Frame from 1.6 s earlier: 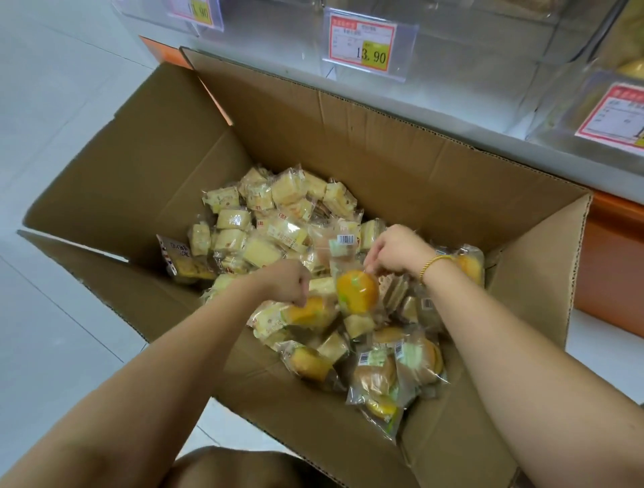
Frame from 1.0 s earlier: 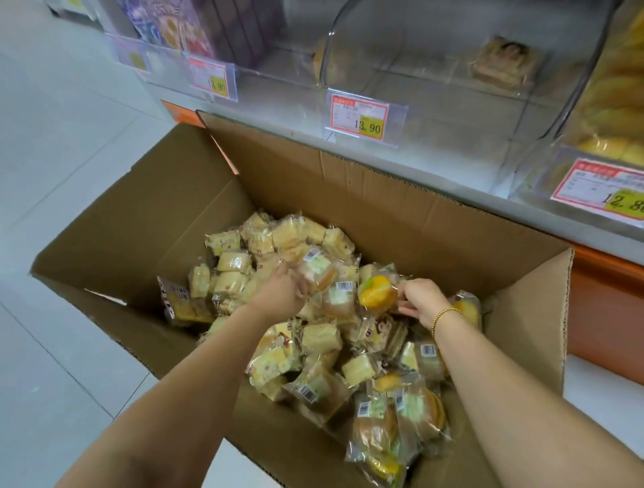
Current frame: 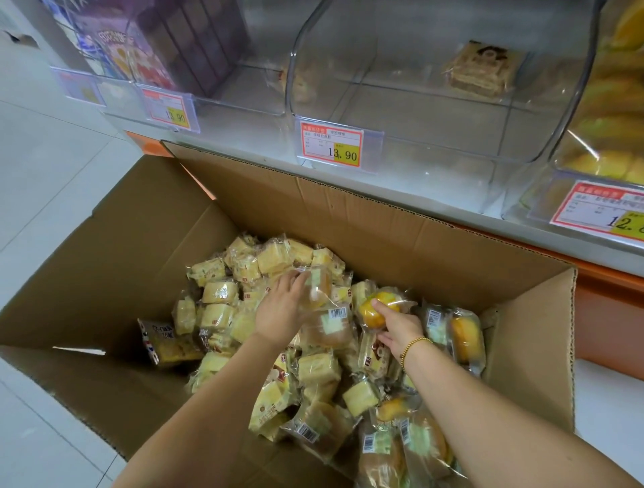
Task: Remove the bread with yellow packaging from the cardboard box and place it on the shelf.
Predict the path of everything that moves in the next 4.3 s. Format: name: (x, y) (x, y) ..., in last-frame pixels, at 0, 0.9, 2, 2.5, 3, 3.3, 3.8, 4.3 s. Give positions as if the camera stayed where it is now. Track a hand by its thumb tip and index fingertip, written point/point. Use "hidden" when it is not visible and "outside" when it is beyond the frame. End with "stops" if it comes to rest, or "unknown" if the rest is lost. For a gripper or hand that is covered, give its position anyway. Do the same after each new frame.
round yellow bread in clear wrapper: (382, 308) (385, 298) hidden outside outside outside outside outside
round yellow bread in clear wrapper: (316, 287) (303, 262) hidden hidden hidden outside hidden hidden
left hand: (309, 308)/(306, 269) (293, 259)/(281, 262) (531, 99)/(527, 118) outside outside (623, 39)/(614, 41) outside (628, 88)/outside
right hand: (368, 301)/(382, 312) (383, 297)/(392, 298) unknown

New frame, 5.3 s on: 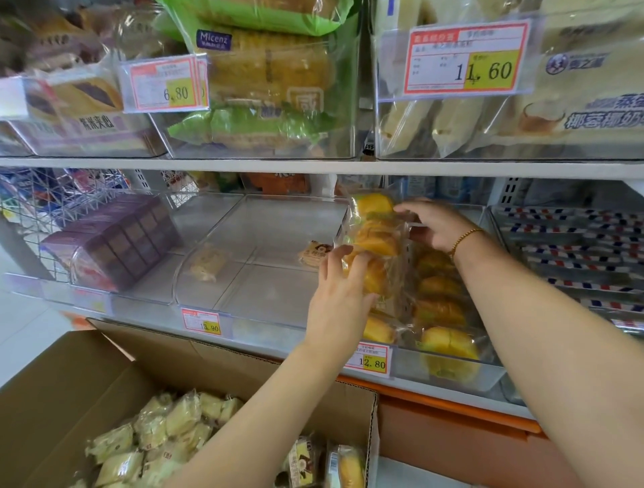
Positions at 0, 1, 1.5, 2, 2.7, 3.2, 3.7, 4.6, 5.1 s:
round yellow bread in clear wrapper: (373, 274) (380, 263) (372, 287) (373, 269) (359, 266) (356, 279) (360, 283) stops
left hand: (377, 288)/(372, 248) (373, 279)/(372, 225) (381, 304)/(360, 273) (371, 288)/(366, 251) (371, 315)/(365, 274) (331, 317)/(331, 281) (214, 387)/(194, 398) outside outside
right hand: (387, 208)/(393, 207) (388, 195)/(395, 191) (390, 204)/(370, 201) (374, 245)/(376, 213) (384, 278)/(379, 258) (347, 298)/(340, 263) (249, 401)/(257, 394) outside outside

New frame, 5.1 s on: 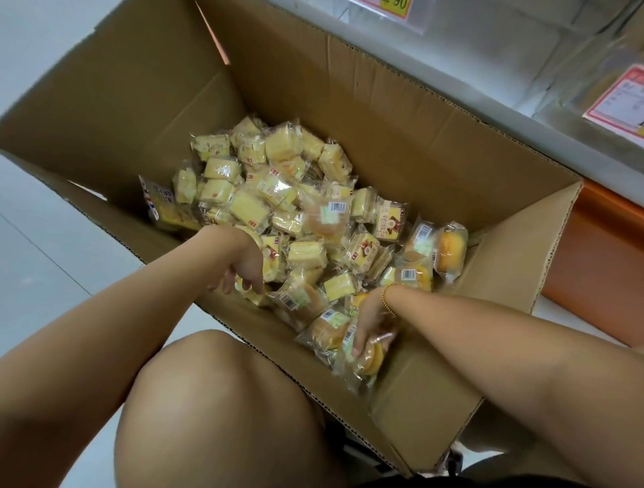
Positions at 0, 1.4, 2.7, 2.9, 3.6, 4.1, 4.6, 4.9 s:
round yellow bread in clear wrapper: (366, 353) (378, 323) outside outside outside outside outside outside
round yellow bread in clear wrapper: hidden (258, 206) (429, 214) (514, 196) (639, 173) (563, 107) (581, 87) outside
left hand: (263, 289)/(240, 284) (259, 215)/(244, 178) (410, 191)/(412, 193) (490, 189)/(497, 189) outside/(635, 168) (547, 130)/(556, 110) (561, 102)/(561, 69) outside
right hand: (357, 357)/(373, 355) (334, 320)/(349, 313) (620, 172)/(600, 121) outside outside outside outside outside

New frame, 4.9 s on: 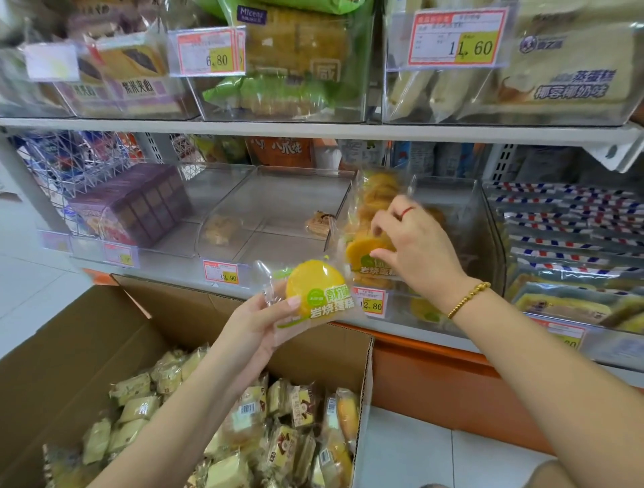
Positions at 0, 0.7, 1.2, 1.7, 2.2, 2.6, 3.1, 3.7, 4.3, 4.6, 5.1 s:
round yellow bread in clear wrapper: (316, 290) (448, 226) (444, 184) (437, 185) (433, 186) (430, 190) (433, 195) stops
left hand: (307, 302)/(314, 280) (390, 263)/(381, 244) (381, 255)/(377, 247) (380, 255)/(376, 248) (381, 259)/(377, 250) (376, 268)/(373, 273) (368, 275)/(364, 228) (372, 273)/(367, 235) (331, 286)/(325, 263) (220, 391)/(204, 392) outside
right hand: (369, 253)/(375, 233) (469, 224)/(466, 216) (444, 177)/(464, 163) (442, 176)/(456, 162) (438, 194)/(443, 168) (437, 194)/(433, 166) (378, 276)/(395, 269) (381, 283)/(393, 281) (360, 303)/(377, 294) (309, 361)/(288, 366) (302, 450)/(303, 430)

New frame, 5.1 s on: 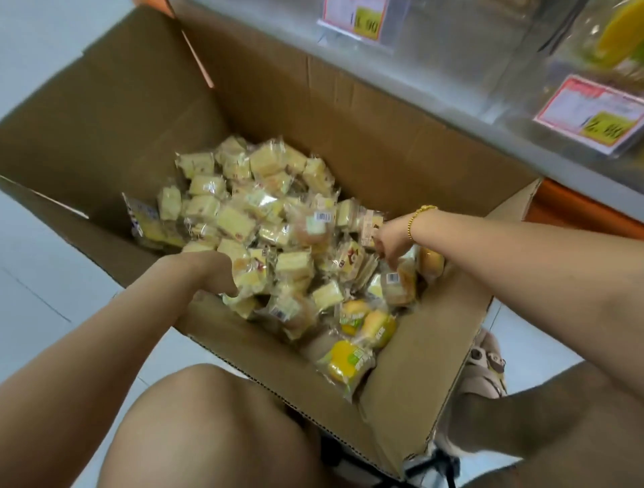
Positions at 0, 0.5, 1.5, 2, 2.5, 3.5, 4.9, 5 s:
round yellow bread in clear wrapper: (619, 35) (619, 35) (619, 35) (619, 35) (619, 35) (619, 35) (619, 35) (637, 29)
round yellow bread in clear wrapper: (399, 285) (406, 294) (404, 209) (483, 176) (628, 122) outside hidden hidden
round yellow bread in clear wrapper: (347, 362) (347, 362) (355, 365) (354, 279) outside outside outside outside
left hand: (236, 290)/(215, 291) (304, 276)/(285, 275) (353, 364)/(336, 362) (359, 281)/(349, 282) outside/(605, 84) unknown
right hand: (384, 270)/(382, 253) (395, 287)/(396, 269) (411, 227)/(419, 208) (503, 214)/(490, 143) outside outside outside outside

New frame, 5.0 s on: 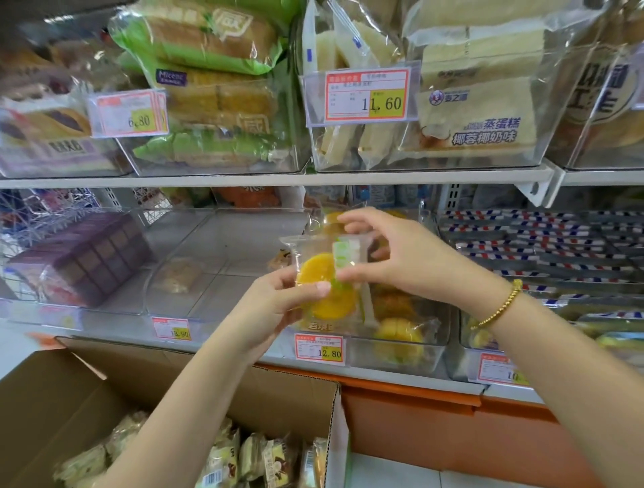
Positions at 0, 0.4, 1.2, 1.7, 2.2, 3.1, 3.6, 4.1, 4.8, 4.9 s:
round yellow bread in clear wrapper: (321, 307) (327, 291) (323, 300) (322, 302) (313, 306) stops
round yellow bread in clear wrapper: (328, 285) (381, 278) (393, 255) (391, 265) (385, 274) stops
round yellow bread in clear wrapper: outside outside outside outside outside outside outside outside (225, 367) (240, 380)
round yellow bread in clear wrapper: outside outside outside outside outside outside outside outside (314, 418) (319, 421)
left hand: (337, 289)/(335, 276) (369, 301)/(351, 259) (322, 308)/(314, 303) (325, 314)/(315, 301) (259, 375)/(240, 390) outside outside outside (191, 416)/(222, 392) (214, 414)/(224, 407)
right hand: (330, 278)/(330, 225) (381, 297)/(388, 257) (393, 263)/(413, 239) (396, 271)/(390, 231) (301, 343)/(321, 346) outside outside outside/(248, 485) (333, 362)/(339, 371) (335, 365)/(341, 375)

